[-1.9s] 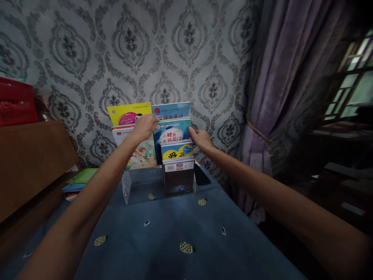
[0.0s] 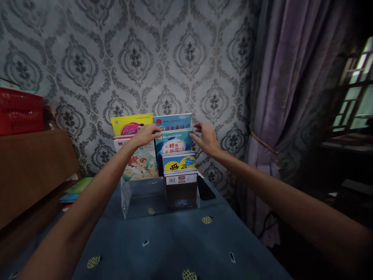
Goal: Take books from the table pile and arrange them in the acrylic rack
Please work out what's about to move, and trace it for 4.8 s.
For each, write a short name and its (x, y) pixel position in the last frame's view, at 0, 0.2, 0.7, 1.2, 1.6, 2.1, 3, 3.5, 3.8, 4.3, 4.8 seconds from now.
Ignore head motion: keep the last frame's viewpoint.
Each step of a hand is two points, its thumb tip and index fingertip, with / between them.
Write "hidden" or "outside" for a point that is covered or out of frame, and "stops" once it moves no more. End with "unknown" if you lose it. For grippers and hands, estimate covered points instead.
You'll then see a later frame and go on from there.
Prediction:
green book with a boy on the cover: (80, 185) (80, 185) (80, 185) (80, 185) (80, 185) (80, 185) (84, 184) (81, 192) (81, 191) (78, 213) (83, 240)
left hand: (160, 134)/(162, 134) (155, 130)/(158, 127) (149, 139)/(150, 133) (147, 139)/(149, 133) (137, 144)/(138, 133) (115, 149)/(118, 135) (98, 193)/(93, 188) (90, 204)/(86, 200) (80, 204)/(86, 196) (74, 232)/(83, 225) (90, 261)/(95, 252)
right hand: (190, 134)/(190, 128) (180, 136)/(177, 128) (177, 137)/(176, 134) (177, 137)/(176, 133) (174, 136)/(174, 129) (150, 181)/(144, 177) (139, 255)/(132, 247) (138, 255)/(130, 249) (137, 254)/(129, 250) stops

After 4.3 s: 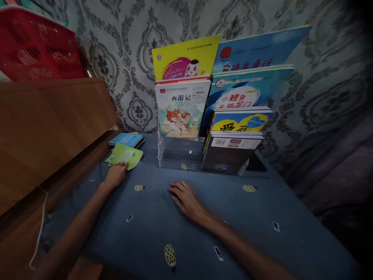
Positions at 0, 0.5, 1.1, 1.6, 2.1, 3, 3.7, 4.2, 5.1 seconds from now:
green book with a boy on the cover: (125, 156) (132, 175) (154, 197) (174, 211) (176, 210) (195, 234) (181, 225) (199, 204) (202, 203)
left hand: (124, 168)/(129, 164) (138, 188)/(140, 184) (172, 212)/(173, 207) (193, 224)/(193, 210) (155, 197)/(155, 184) (147, 185)/(146, 174) (165, 203)/(167, 190) (180, 185)/(179, 174) (189, 185)/(192, 177)
right hand: (173, 195)/(167, 191) (172, 195)/(167, 191) (173, 194)/(166, 189) (188, 198)/(179, 190) (187, 201)/(182, 191) (216, 266)/(214, 234) (191, 265)/(193, 234) (207, 238)/(209, 215) (196, 194)/(193, 180)

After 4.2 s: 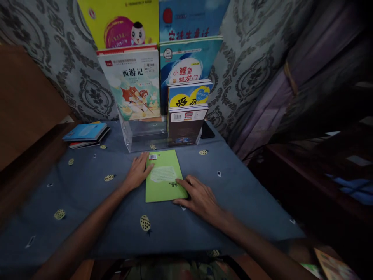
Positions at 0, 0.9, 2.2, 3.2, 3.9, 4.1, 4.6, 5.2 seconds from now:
green book with a boy on the cover: (164, 174) (166, 174) (163, 174) (163, 174) (163, 174) (162, 174) (164, 183) (165, 183)
left hand: (150, 164)/(148, 154) (158, 162)/(160, 155) (171, 179)/(175, 165) (175, 202)/(189, 200) (149, 175)/(146, 159) (143, 170)/(138, 157) (149, 237)/(155, 190) (142, 196)/(152, 180)
right hand: (175, 198)/(176, 181) (165, 168)/(161, 156) (172, 158)/(167, 152) (180, 179)/(170, 170) (181, 189)/(171, 176) (182, 191)/(170, 180) (186, 233)/(173, 201) (181, 199)/(174, 179)

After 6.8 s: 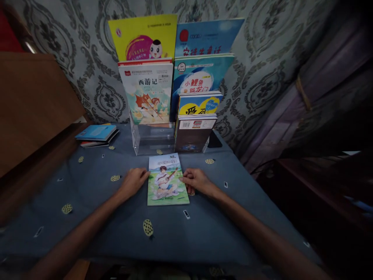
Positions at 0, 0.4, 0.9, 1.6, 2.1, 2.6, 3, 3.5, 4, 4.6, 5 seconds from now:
green book with a boy on the cover: (166, 179) (166, 179) (166, 180) (166, 178) (166, 178) (166, 178) (163, 180) (153, 181) (153, 181) (154, 181) (159, 178)
left hand: (151, 172)/(146, 179) (152, 168)/(152, 162) (171, 164)/(174, 160) (175, 166)/(178, 161) (181, 205)/(189, 200) (176, 195)/(181, 185) (170, 175)/(169, 169) (173, 177)/(170, 171) (171, 169)/(167, 174) (173, 178)/(170, 175) (177, 195)/(175, 173)
right hand: (175, 179)/(183, 180) (181, 173)/(179, 172) (180, 174)/(177, 173) (179, 162)/(175, 158) (176, 164)/(176, 157) (177, 175)/(175, 167) (177, 186)/(172, 182) (179, 177)/(173, 179) (188, 164)/(181, 159) (175, 175)/(174, 169) (174, 163)/(171, 159)

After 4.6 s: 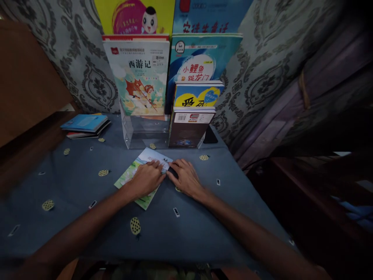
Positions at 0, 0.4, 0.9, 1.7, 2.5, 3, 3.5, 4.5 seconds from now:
green book with a boy on the cover: (144, 177) (150, 173) (150, 171) (150, 171) (149, 172) (151, 175) (149, 175) (148, 164)
left hand: (164, 174)/(162, 170) (168, 191)/(167, 169) (156, 200)/(161, 189) (156, 204)/(163, 189) (160, 164)/(163, 153) (148, 164)/(147, 152) (145, 163)/(144, 153) unknown
right hand: (167, 171)/(167, 164) (166, 158)/(164, 153) (166, 159)/(163, 154) (161, 198)/(160, 180) (162, 199)/(160, 180) (156, 169)/(157, 155) (155, 194)/(156, 172) (164, 165)/(172, 144)

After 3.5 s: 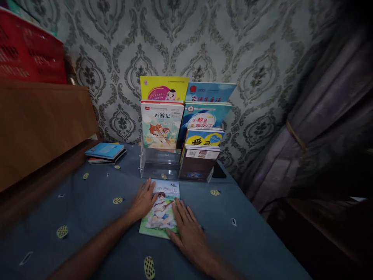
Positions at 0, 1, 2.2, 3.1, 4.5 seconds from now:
green book with a boy on the cover: (161, 207) (164, 194) (164, 195) (156, 141) (157, 143)
right hand: (168, 230)/(169, 204) (179, 196)/(185, 176) unknown

